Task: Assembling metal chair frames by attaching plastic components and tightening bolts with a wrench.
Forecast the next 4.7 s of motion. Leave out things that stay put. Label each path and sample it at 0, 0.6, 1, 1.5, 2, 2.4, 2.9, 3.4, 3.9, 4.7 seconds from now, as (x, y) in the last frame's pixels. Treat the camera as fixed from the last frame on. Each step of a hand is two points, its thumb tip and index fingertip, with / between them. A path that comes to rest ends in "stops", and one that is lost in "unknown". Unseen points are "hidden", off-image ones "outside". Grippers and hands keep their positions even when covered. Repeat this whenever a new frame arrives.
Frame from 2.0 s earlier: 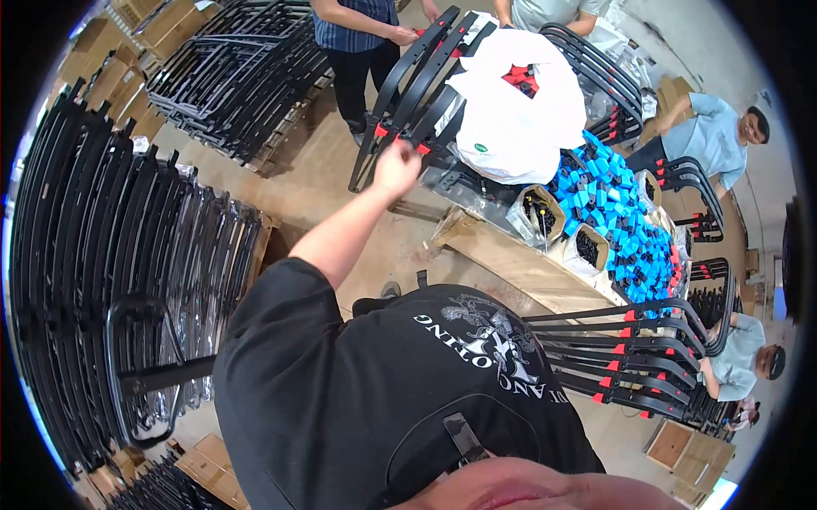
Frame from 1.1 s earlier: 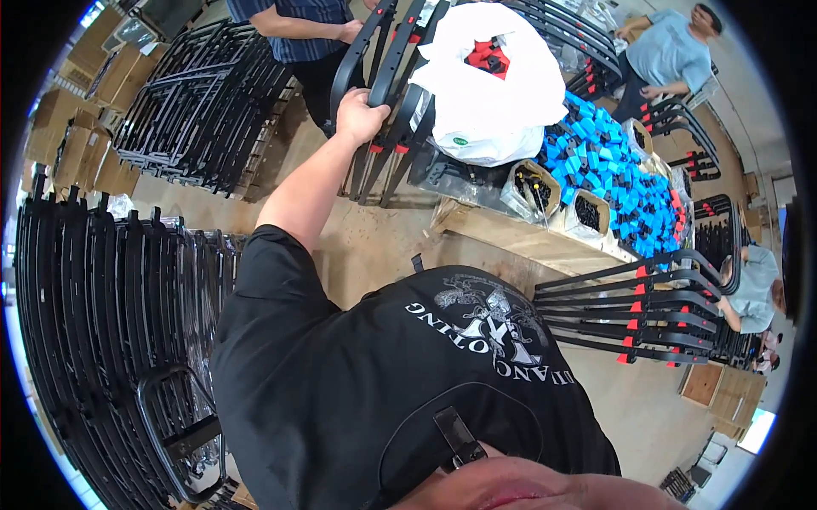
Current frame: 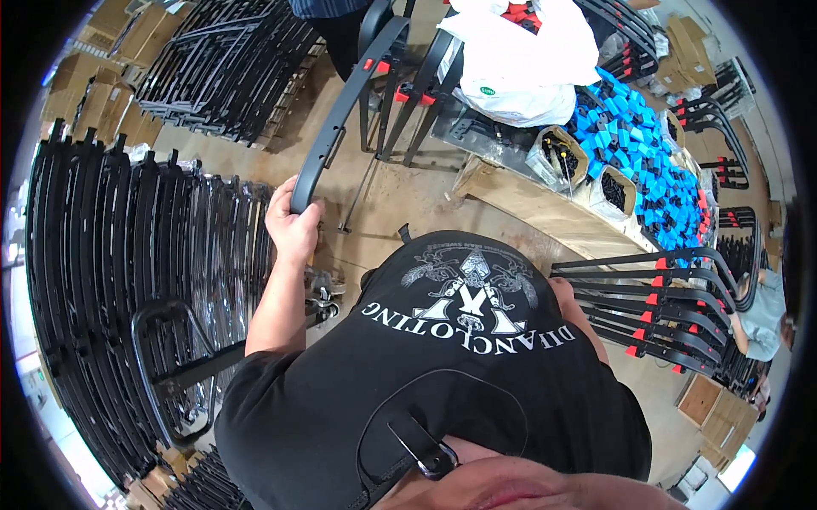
black metal chair frame with red clips: (340, 112) (362, 145) (460, 131) (572, 197) (604, 161) (600, 141) stops
black metal chair frame with red clips: (431, 64) (431, 64) (431, 64) (431, 64) (431, 64) (424, 62) (416, 59) (378, 45) (409, 139) (525, 183)
left hand: (316, 206)/(312, 200) (410, 216)/(404, 220) (541, 199)/(538, 200) (502, 140)/(484, 148) (551, 102)/(527, 109) (468, 117)/(458, 113) (427, 43)/(425, 37) (375, 79)/(366, 89) (421, 220)/(420, 233) (431, 117)/(423, 110)
right hand: (545, 280)/(545, 284) (511, 217)/(508, 213) (550, 183)/(538, 168) (649, 218)/(648, 224) (672, 202)/(667, 204) (639, 244)/(636, 237) (579, 332)/(578, 335) (559, 298)/(559, 297) (452, 224)/(446, 214) (601, 248)/(599, 239)

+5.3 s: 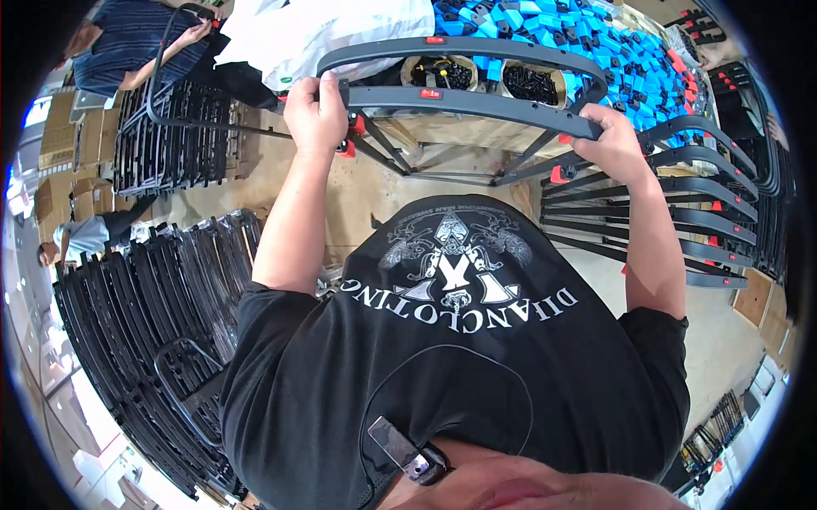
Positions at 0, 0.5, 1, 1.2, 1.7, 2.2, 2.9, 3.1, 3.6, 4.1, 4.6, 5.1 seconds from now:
black metal chair frame with red clips: (466, 102) (451, 53) stops
black metal chair frame with red clips: (282, 83) (282, 83) (280, 69) (241, 60) (240, 130) (328, 168) (391, 169) (448, 136) (449, 86) stops
left hand: (330, 77)/(326, 94) (240, 66)/(242, 69) (268, 41)/(282, 43) (235, 56)/(244, 64) (263, 188)/(274, 198) (390, 189)/(402, 195) (244, 193)/(242, 179) (294, 141)/(308, 149) (299, 105)/(299, 100) (368, 220)/(368, 226) (439, 102)/(422, 92) (427, 106)/(420, 94)
right hand: (578, 145)/(578, 134) (568, 144)/(585, 134) (481, 228)/(491, 218) (470, 222)/(478, 212) (528, 242)/(530, 234) (483, 239)/(483, 208) (505, 193)/(511, 186) (565, 161)/(569, 156) (578, 137)/(612, 118) (578, 168)/(575, 169) (549, 174)/(547, 176) (563, 249)/(560, 253)

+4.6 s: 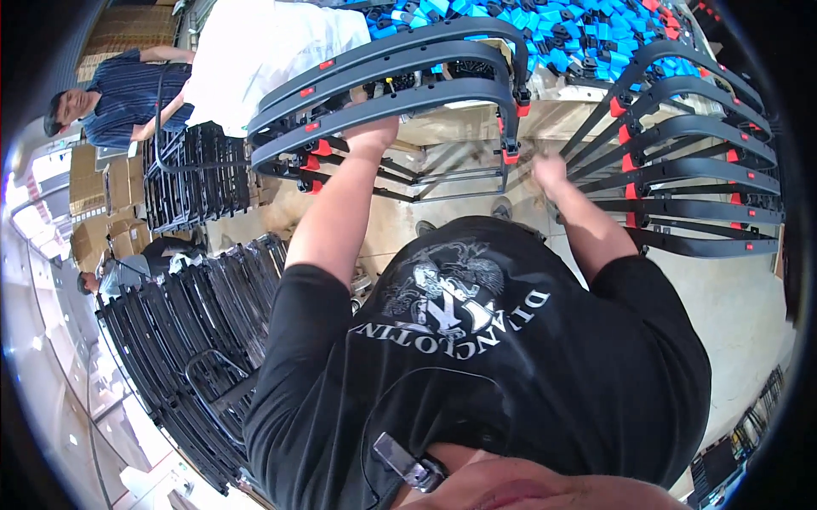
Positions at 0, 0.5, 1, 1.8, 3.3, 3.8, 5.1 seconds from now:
yellow and black T-handle hex key: hidden hidden (418, 143) (331, 209) (296, 191) stops
silver ratchet wrench: hidden hidden (401, 184) (320, 213) (418, 221) (405, 223) (329, 212)
left hand: (386, 111)/(370, 105) (379, 117)/(372, 107) (403, 209)/(401, 177) (314, 219)/(318, 209) (293, 178)/(295, 180) (295, 178)/(298, 174) (302, 177)/(300, 180)
right hand: (532, 155)/(532, 158) (562, 233)/(561, 238) (393, 156)/(390, 164) (333, 230)/(341, 217) (408, 233)/(418, 233) (398, 233)/(401, 230) (318, 195)/(323, 199)

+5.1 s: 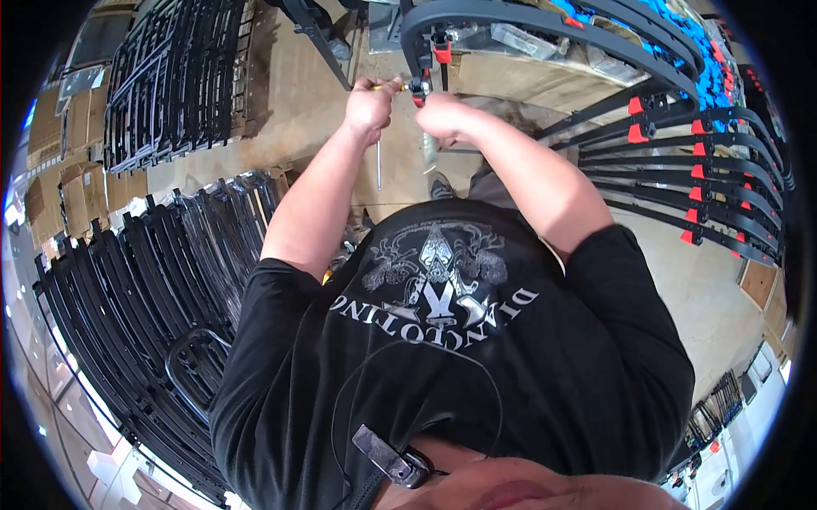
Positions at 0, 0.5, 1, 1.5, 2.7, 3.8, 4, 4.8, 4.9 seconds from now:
silver ratchet wrench: (428, 134) (433, 113) (424, 120) (417, 129) (426, 126) (431, 116) (431, 113) (460, 109) (486, 121)
left hand: (396, 79)/(386, 85) (399, 78)/(388, 85) (398, 80)/(387, 86) (398, 78)/(387, 86) (397, 77)/(386, 85) (394, 80)/(380, 81) (391, 95)/(369, 89) (406, 92)/(398, 96) (397, 84)/(389, 91)
right hand: (419, 108)/(419, 115) (428, 105)/(434, 107) (413, 113)/(409, 118) (416, 109)/(416, 116) (424, 125)/(431, 127) (418, 135)/(432, 121) (420, 138)/(441, 117) (448, 128)/(451, 115) (476, 137)/(476, 127)

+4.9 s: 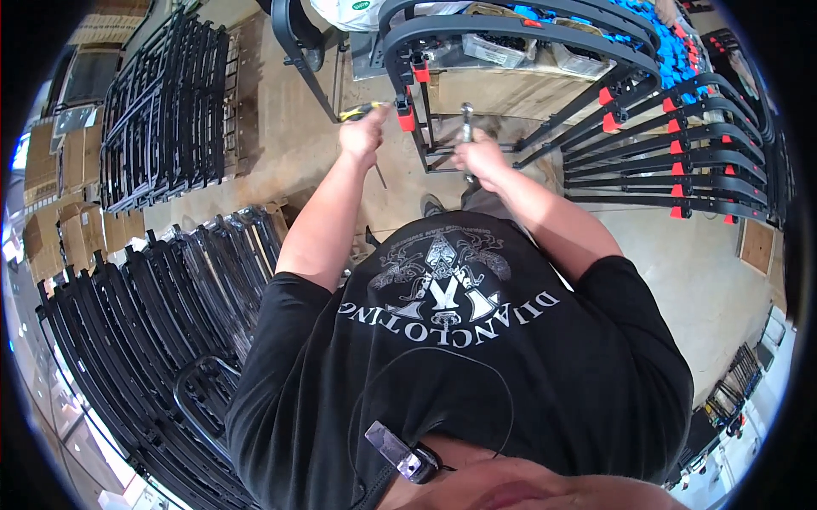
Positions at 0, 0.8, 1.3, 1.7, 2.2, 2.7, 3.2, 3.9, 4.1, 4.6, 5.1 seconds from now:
yellow and black T-handle hex key: (363, 119) (590, 139) (632, 122) (621, 120) (622, 131) (622, 130) (622, 121) stops
silver ratchet wrench: (467, 133) (559, 124) (590, 131) (606, 138) (595, 141) (591, 135) (614, 129) (610, 129) (608, 148) (597, 148) (592, 138)
left hand: (381, 107)/(374, 114) (572, 134)/(566, 133) (603, 125)/(592, 118) (618, 128)/(615, 125) (604, 136)/(597, 134) (600, 146)/(589, 146) (622, 118)/(627, 126) (620, 133)/(620, 142) (612, 141)/(607, 142) (605, 146)/(589, 140) (599, 152)/(584, 139)
right hand: (460, 149)/(458, 140) (589, 134)/(573, 121) (632, 115)/(624, 118) (626, 108)/(616, 116) (626, 108)/(619, 123) (625, 111)/(615, 123) (628, 109)/(618, 117) (617, 110)/(617, 123) stops

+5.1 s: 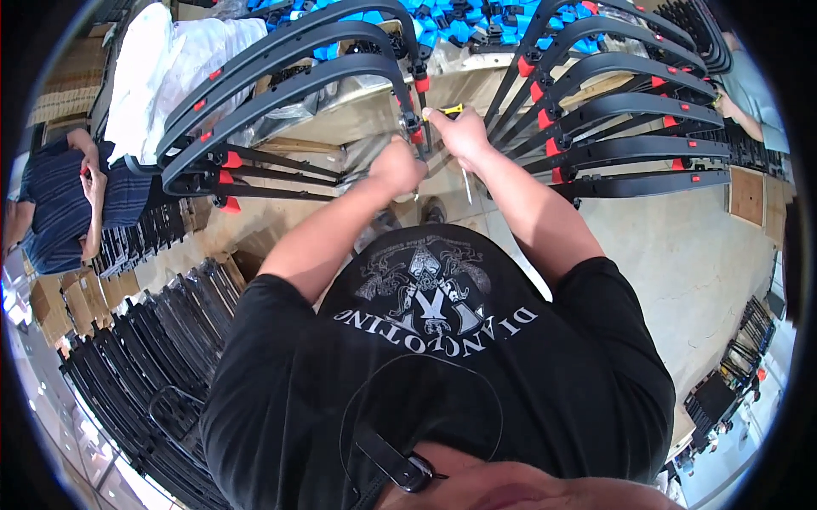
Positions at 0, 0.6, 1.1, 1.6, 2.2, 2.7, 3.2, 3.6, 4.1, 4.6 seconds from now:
yellow and black T-handle hex key: (453, 116) (454, 116) (453, 117) (450, 115) (451, 120) (459, 111) (402, 142) (295, 70) hidden hidden
silver ratchet wrench: (412, 153) (414, 162) (412, 157) (412, 152) (414, 153) (351, 161) (388, 150) hidden hidden hidden
left hand: (422, 167)/(406, 156) (421, 156)/(406, 148) (419, 155)/(400, 147) (424, 151)/(417, 162) (426, 156)/(401, 147) (368, 176)/(363, 175) (384, 205)/(384, 180) (284, 244)/(281, 234) (253, 219)/(246, 215) (245, 183)/(241, 187)
right hand: (430, 112)/(441, 124) (425, 113)/(442, 128) (429, 110)/(447, 123) (426, 111)/(448, 118) (435, 156)/(439, 164) (452, 121)/(455, 126) (379, 154)/(385, 154) (305, 102)/(310, 92) (377, 151)/(391, 136) (422, 131)/(443, 137)

